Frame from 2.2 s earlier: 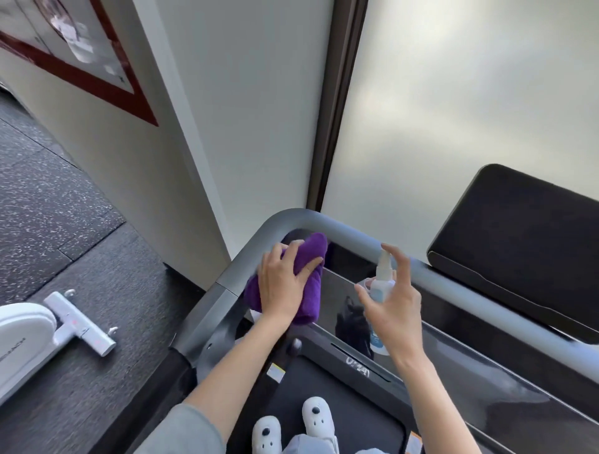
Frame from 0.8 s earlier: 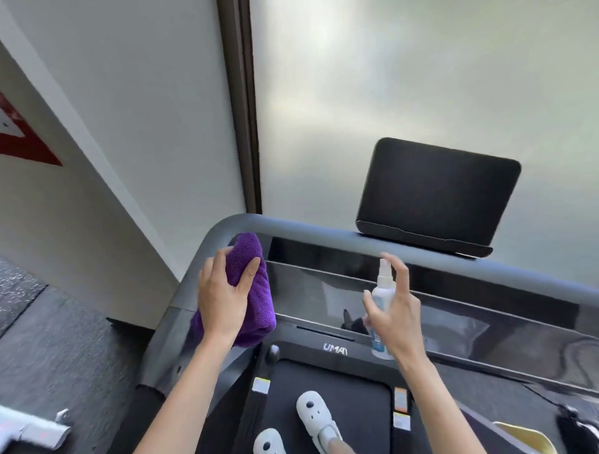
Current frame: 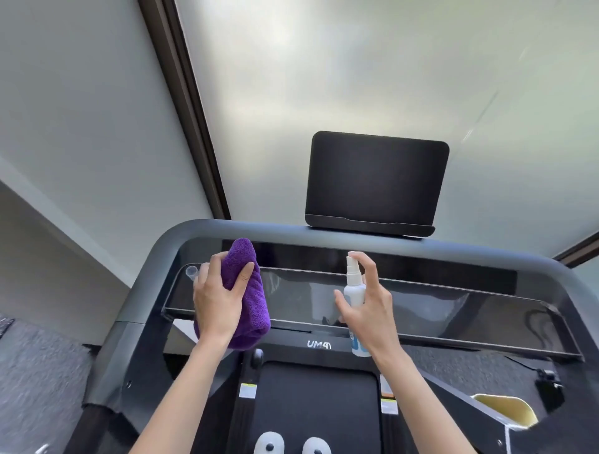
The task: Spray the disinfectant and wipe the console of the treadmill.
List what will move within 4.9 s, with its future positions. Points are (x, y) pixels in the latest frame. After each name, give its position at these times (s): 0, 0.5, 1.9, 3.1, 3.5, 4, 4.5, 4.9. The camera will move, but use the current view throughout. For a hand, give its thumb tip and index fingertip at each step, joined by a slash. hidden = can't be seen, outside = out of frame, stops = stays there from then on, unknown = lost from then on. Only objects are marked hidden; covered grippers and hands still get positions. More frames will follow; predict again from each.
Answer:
purple microfiber cloth: (240, 296) (230, 290) (308, 295) (341, 301) (291, 289) (257, 296) (259, 287) (256, 273)
small white spray bottle with blue label: (358, 306) (343, 316) (468, 355) (538, 366) (441, 325) (358, 311) (362, 316) (360, 308)
left hand: (250, 262)/(234, 257) (242, 258)/(227, 252) (332, 268)/(314, 258) (368, 277)/(350, 266) (316, 264)/(299, 250) (277, 286)/(245, 269) (272, 278)/(252, 255) (274, 262)/(263, 237)
right hand: (338, 290)/(347, 253) (334, 304)/(331, 268) (455, 331)/(477, 302) (532, 354)/(561, 331) (431, 310)/(446, 276) (345, 299)/(349, 261) (348, 301)/(353, 265) (348, 295)/(354, 257)

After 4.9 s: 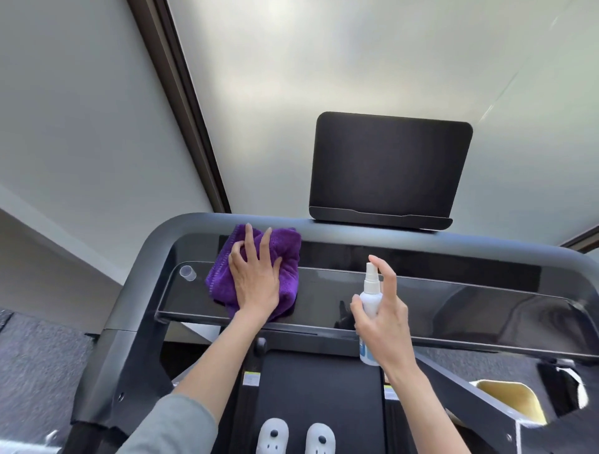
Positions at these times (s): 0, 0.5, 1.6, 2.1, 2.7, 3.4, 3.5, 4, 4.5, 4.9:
purple microfiber cloth: (256, 271) (250, 279) (293, 296) (318, 301) (337, 303) (336, 285) (354, 287) (436, 288) (397, 293) (473, 288)
small white spray bottle with blue label: (372, 314) (375, 307) (399, 324) (417, 329) (434, 325) (472, 341) (485, 334) (548, 338) (539, 328) (584, 338)
left hand: (276, 259)/(263, 232) (268, 265)/(253, 238) (325, 284)/(294, 253) (357, 297)/(318, 264) (371, 303)/(343, 263) (362, 275)/(341, 244) (382, 274)/(357, 243) (465, 277)/(437, 244) (423, 285)/(399, 255) (510, 285)/(491, 248)
right hand: (358, 298)/(366, 258) (360, 294)/(367, 256) (383, 306)/(394, 268) (400, 310)/(416, 273) (420, 304)/(438, 269) (455, 319)/(475, 283) (465, 313)/(485, 277) (526, 318)/(547, 283) (518, 311)/(537, 275) (560, 316)/(586, 283)

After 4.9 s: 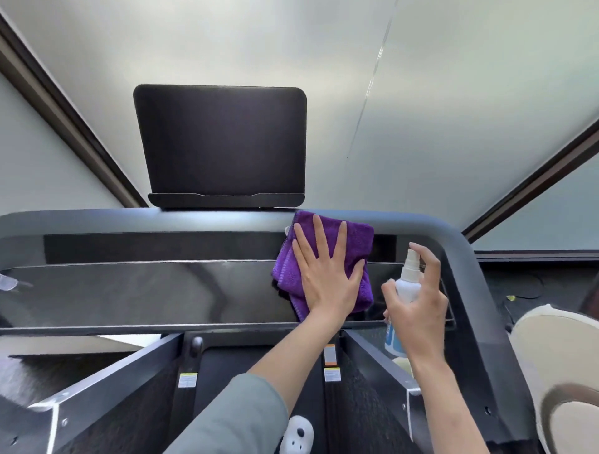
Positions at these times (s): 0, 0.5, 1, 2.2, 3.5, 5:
purple microfiber cloth: (326, 264) (394, 273) (401, 284) (392, 302) (378, 287) (143, 291)
small white spray bottle with blue label: (404, 303) (457, 336) (468, 331) (483, 350) (468, 339) (258, 309)
left hand: (361, 257)/(340, 221) (433, 289)/(422, 256) (439, 296)/(435, 269) (434, 312)/(418, 286) (423, 290)/(406, 264) (172, 291)/(169, 265)
right hand: (390, 284)/(405, 247) (441, 310)/(467, 280) (454, 307)/(484, 275) (467, 323)/(496, 291) (453, 314)/(482, 283) (250, 286)/(257, 247)

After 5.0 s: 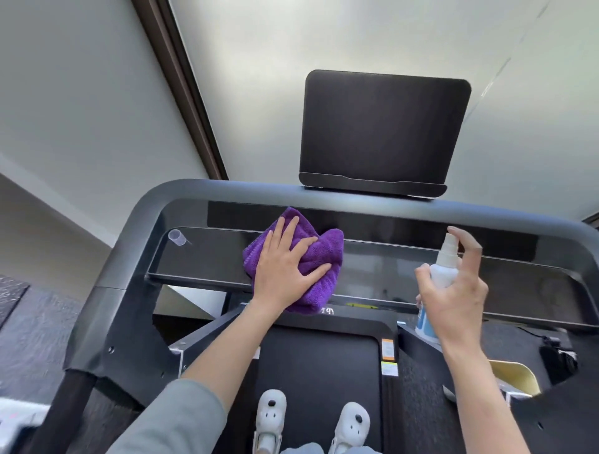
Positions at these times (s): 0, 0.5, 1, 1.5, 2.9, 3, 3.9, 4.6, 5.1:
purple microfiber cloth: (296, 260) (241, 254) (257, 247) (340, 249) (541, 278) (543, 283) (384, 271) (255, 249) (223, 247)
small white spray bottle with blue label: (439, 287) (384, 283) (412, 292) (516, 302) outside outside (550, 320) (422, 284) (390, 290)
left hand: (327, 263)/(316, 239) (266, 258)/(265, 233) (292, 247)/(284, 215) (378, 240)/(352, 205) (595, 294)/(586, 256) (598, 302)/(589, 266) (413, 278)/(410, 250) (280, 249)/(279, 229) (243, 250)/(250, 232)
right hand: (424, 266)/(445, 230) (374, 262)/(391, 225) (401, 270)/(422, 234) (498, 280)/(530, 246) outside outside (533, 295)/(570, 261) (410, 262)/(434, 226) (380, 267)/(401, 230)

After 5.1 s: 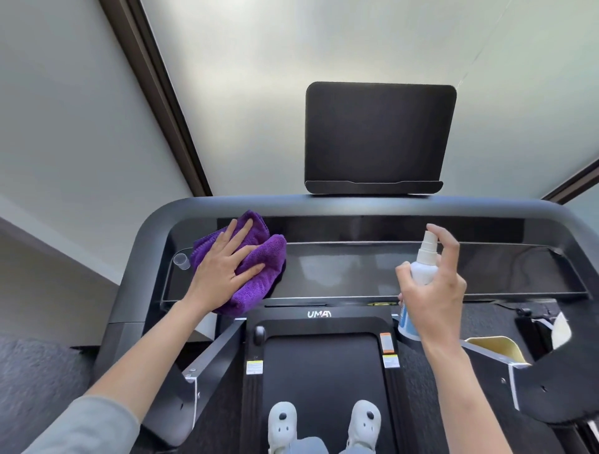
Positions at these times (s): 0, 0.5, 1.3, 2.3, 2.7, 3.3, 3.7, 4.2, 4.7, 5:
purple microfiber cloth: (240, 263) (241, 260) (291, 259) (291, 261) (290, 264) (332, 115) (333, 132) (354, 144) (363, 141) (381, 120)
small white spray bottle with blue label: (420, 285) (367, 271) (408, 266) (444, 171) (450, 198) (469, 193) (470, 192) (467, 194) (483, 206) (499, 205)
left hand: (262, 264)/(264, 245) (274, 261)/(267, 237) (323, 253)/(314, 237) (321, 258)/(312, 237) (316, 258)/(305, 245) (344, 117)/(332, 99) (335, 131)/(327, 119) (365, 157)/(358, 139) (383, 132)/(368, 126) (403, 110)/(387, 101)
right hand: (406, 264)/(424, 227) (355, 253)/(368, 215) (394, 248)/(414, 210) (438, 157)/(456, 118) (433, 182)/(457, 139) (449, 177)/(476, 136) (449, 178)/(479, 135) (446, 181)/(473, 139) (460, 193)/(489, 152) (475, 192)/(507, 151)

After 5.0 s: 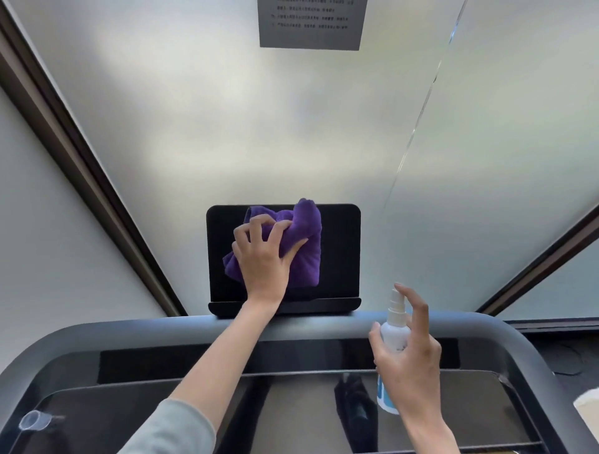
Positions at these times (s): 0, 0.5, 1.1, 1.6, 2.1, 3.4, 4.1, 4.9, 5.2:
purple microfiber cloth: (278, 243) (297, 275) (321, 280) (330, 276) (322, 260) (229, 277) (235, 294) (302, 294) (234, 293)
small white spray bottle with blue label: (393, 351) (408, 356) (405, 354) (414, 358) (417, 359) (373, 353) (369, 346) (400, 347) (389, 350)
left hand: (299, 234)/(284, 224) (318, 262)/(300, 257) (344, 271)/(328, 261) (350, 273)/(340, 267) (338, 257)/(335, 249) (225, 271)/(211, 260) (261, 289)/(233, 278) (329, 289)/(300, 279) (254, 283)/(228, 279)
right hand: (374, 327)/(391, 290) (386, 332)/(409, 295) (387, 329)/(408, 293) (393, 334)/(416, 298) (396, 333)/(419, 299) (356, 331)/(370, 292) (351, 326)/(363, 287) (379, 328)/(394, 290) (369, 331)/(382, 294)

